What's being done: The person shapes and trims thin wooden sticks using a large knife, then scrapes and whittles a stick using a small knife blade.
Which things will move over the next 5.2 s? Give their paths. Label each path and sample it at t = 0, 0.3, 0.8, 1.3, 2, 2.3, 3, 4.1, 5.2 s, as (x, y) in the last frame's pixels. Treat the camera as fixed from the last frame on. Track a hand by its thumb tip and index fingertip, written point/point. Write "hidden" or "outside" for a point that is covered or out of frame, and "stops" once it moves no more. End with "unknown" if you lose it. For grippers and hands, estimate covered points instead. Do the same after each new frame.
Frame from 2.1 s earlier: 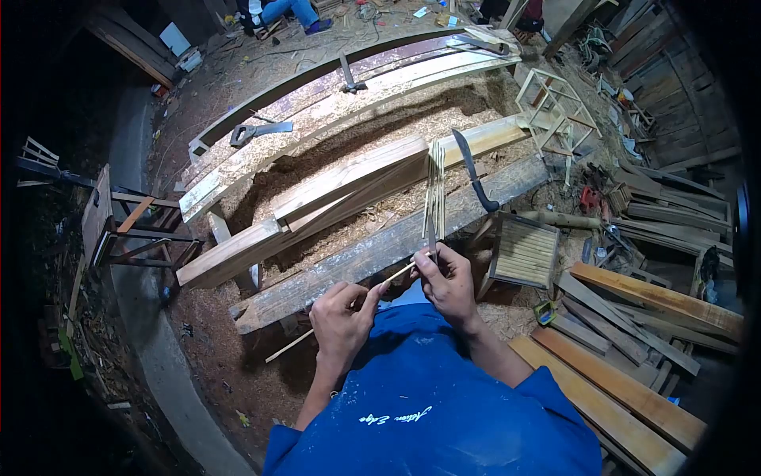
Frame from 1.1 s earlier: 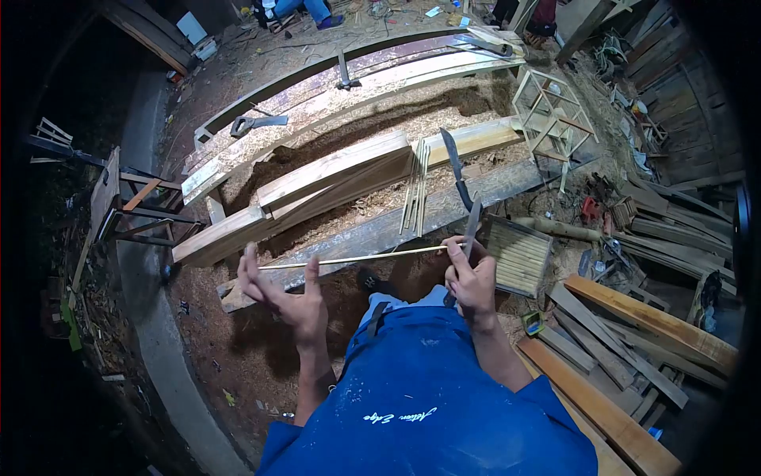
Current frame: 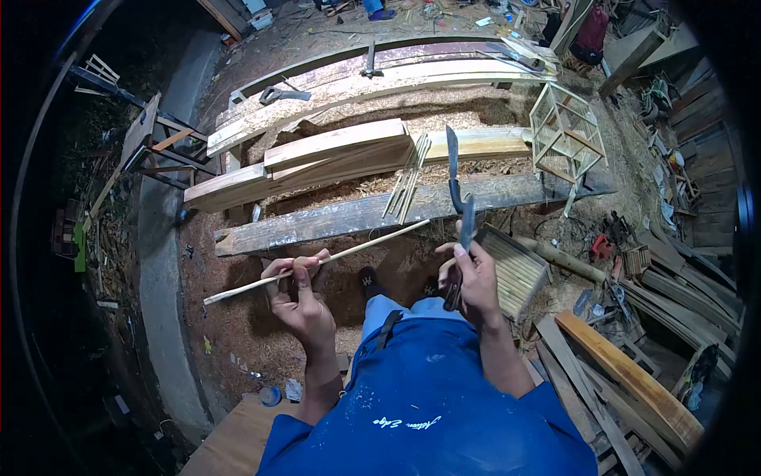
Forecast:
thin wooden stick: (319, 262) (329, 276) (323, 280) (331, 291) (278, 141) (299, 129) (323, 126) stops
small knife: (461, 252) (454, 257) (454, 256) (452, 248) (360, 156) (358, 140) (359, 136) (362, 139) (354, 137)
left hand: (296, 265)/(290, 260) (300, 278)/(291, 267) (325, 273)/(322, 256) (348, 278)/(340, 264) (296, 128)/(292, 127) (313, 123)/(310, 120) (325, 125)/(319, 125) (327, 122)/(321, 122) (330, 121)/(324, 122)
right hand: (458, 245)/(452, 226) (437, 249)/(432, 252) (448, 242)/(437, 245) (447, 230)/(437, 242) (358, 150)/(356, 152) (358, 139)/(359, 134) (363, 144)/(360, 131) (366, 146)/(363, 133) (359, 145)/(355, 132)

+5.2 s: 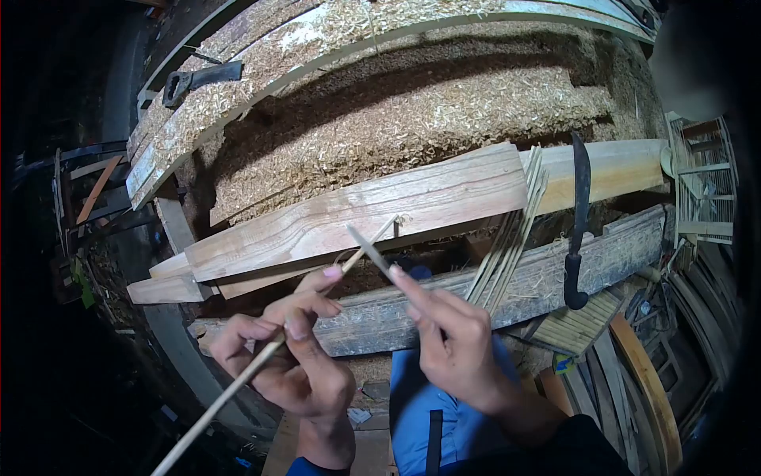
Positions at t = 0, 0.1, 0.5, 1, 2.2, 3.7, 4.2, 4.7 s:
thin wooden stick: (284, 336) (281, 339) (303, 345) (300, 345) (289, 350) (295, 350) (312, 348) (319, 341)
small knife: (397, 278) (419, 252) (405, 269) (412, 260) (413, 255) (425, 249) (419, 255) (411, 264)
left hand: (294, 312)/(269, 325) (286, 316)/(263, 331) (308, 333)/(285, 345) (309, 331)/(286, 347) (304, 336)/(270, 338) (304, 330)/(269, 334) (315, 345)/(284, 327) (302, 380)/(288, 323)
right hand: (420, 307)/(398, 267) (437, 285)/(419, 237) (426, 302)/(404, 260) (435, 295)/(417, 248) (432, 285)/(417, 246) (447, 283)/(424, 239) (442, 289)/(421, 246) (442, 293)/(421, 246)

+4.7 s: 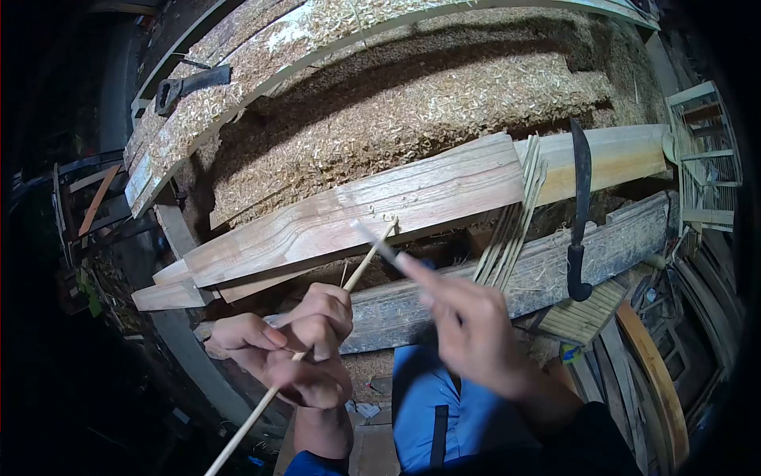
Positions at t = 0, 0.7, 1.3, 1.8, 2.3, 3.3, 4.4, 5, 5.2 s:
thin wooden stick: (302, 352) (303, 353) (295, 347) (305, 348) (315, 341) hidden hidden hidden hidden
small knife: (403, 265) (409, 265) (415, 261) (420, 257) (416, 263) hidden hidden hidden hidden
left hand: (283, 394)/(274, 334) (251, 389)/(276, 325) (239, 362)/(273, 326) (246, 359)/(279, 333) (258, 380)/(285, 328) unknown

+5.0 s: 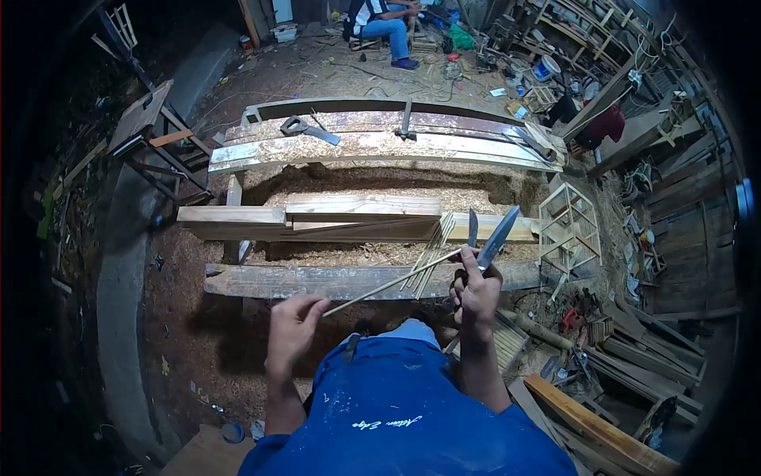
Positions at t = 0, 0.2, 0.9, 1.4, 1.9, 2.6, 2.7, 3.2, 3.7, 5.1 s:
thin wooden stick: (364, 296) (388, 312) (482, 328) (492, 322) (489, 328) (485, 337) (484, 345) (485, 344) (485, 351) (487, 354)
small knife: (479, 264) (483, 273) (508, 315) (521, 306) (518, 310) (521, 301) (541, 280) (516, 326) (520, 319) (545, 305)
left hand: (325, 302)/(323, 300) (400, 310)/(399, 304) (494, 306)/(493, 307) (499, 304)/(498, 304) (498, 307)/(497, 309) (495, 318)/(495, 321) (495, 326)/(495, 331) (495, 326)/(497, 332) (494, 335)/(495, 343) (498, 335)/(497, 341)
right hand: (467, 248)/(462, 252) (468, 259)/(463, 263) (506, 325)/(507, 299) (513, 318)/(514, 298) (511, 316)/(514, 299) (515, 313)/(519, 295) (535, 289)/(539, 273) (512, 333)/(513, 317) (518, 325)/(521, 310) (539, 310)/(544, 298)

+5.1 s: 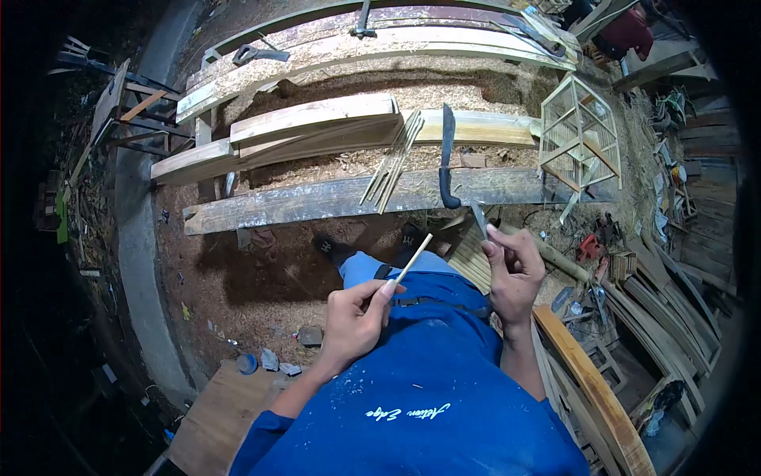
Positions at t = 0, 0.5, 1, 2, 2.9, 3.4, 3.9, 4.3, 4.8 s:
small knife: (491, 242) (471, 261) (447, 307) (470, 284) (448, 314) (470, 305) (521, 274) (447, 318) (498, 292)
left hand: (392, 284)/(401, 291) (401, 269)/(409, 272) (404, 278)/(406, 272) (397, 300)/(401, 295) (409, 299)/(411, 290) (408, 291)/(411, 287) (402, 301)/(403, 296) (410, 291)/(412, 285) (411, 290)/(413, 284)
right hand: (482, 248)/(490, 228) (478, 239)/(445, 243) (437, 287)/(419, 259) (458, 284)/(439, 260) (436, 309)/(419, 271) (463, 297)/(447, 250) (520, 254)/(508, 222) (431, 309)/(406, 273) (490, 282)/(478, 237)

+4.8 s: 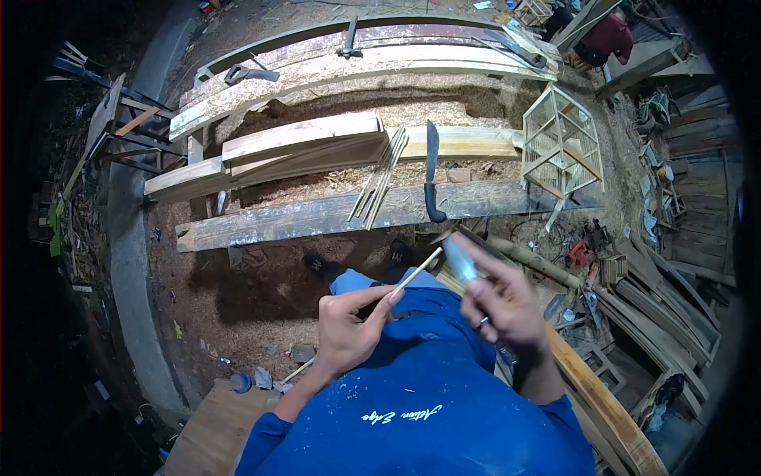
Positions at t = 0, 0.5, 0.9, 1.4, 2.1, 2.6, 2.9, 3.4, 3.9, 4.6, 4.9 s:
thin wooden stick: (364, 317) (369, 318) (370, 312) (362, 319) (358, 323) (376, 306) (361, 307) (351, 301) (344, 308) (355, 312) (350, 312)
small knife: (478, 292) (446, 299) (433, 316) (497, 286) (504, 274) (427, 312) (440, 292) (409, 312) (495, 269) (424, 313) (508, 262)
left hand: (395, 294)/(397, 288) (399, 301)/(400, 292) (398, 293)/(399, 284) (391, 299)/(390, 292) (386, 304)/(385, 299) (394, 292)/(392, 284) (381, 294)/(382, 287) (370, 288)/(371, 278) (363, 297)/(363, 289) (382, 298)/(382, 287) (372, 301)/(371, 296)
right hand: (469, 282)/(456, 241) (436, 292)/(426, 260) (420, 307)/(401, 267) (491, 272)/(485, 231) (501, 256)/(493, 225) (411, 306)/(397, 262) (429, 281)/(412, 255) (392, 305)/(374, 264) (490, 252)/(481, 213) (410, 306)/(393, 268) (501, 244)/(493, 209)

